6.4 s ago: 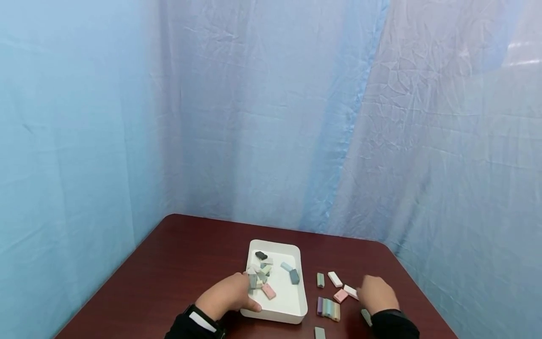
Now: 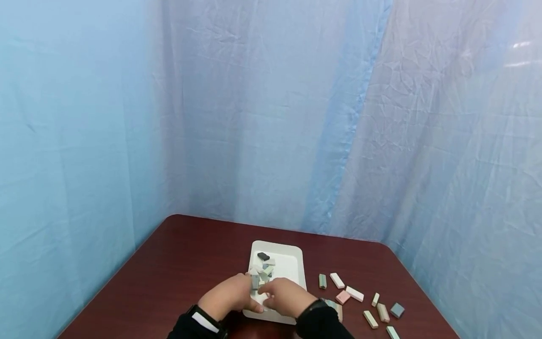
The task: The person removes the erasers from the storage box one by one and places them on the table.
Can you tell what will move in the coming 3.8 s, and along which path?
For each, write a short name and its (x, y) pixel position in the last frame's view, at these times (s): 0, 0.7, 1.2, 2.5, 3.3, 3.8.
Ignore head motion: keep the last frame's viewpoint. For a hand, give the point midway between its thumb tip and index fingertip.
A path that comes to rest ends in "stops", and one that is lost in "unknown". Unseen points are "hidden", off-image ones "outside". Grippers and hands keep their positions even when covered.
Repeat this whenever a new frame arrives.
right hand: (262, 300) (282, 294) (286, 295) unknown

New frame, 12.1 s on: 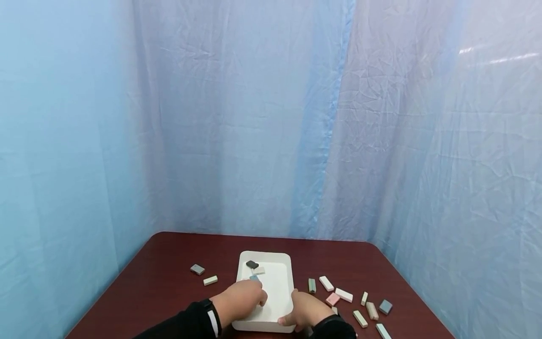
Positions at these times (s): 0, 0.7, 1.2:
left hand: (259, 304) (233, 269) unknown

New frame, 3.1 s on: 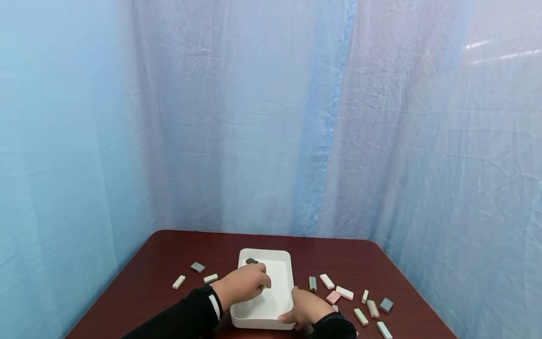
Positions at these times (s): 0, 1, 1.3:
left hand: (268, 287) (236, 257) (225, 264)

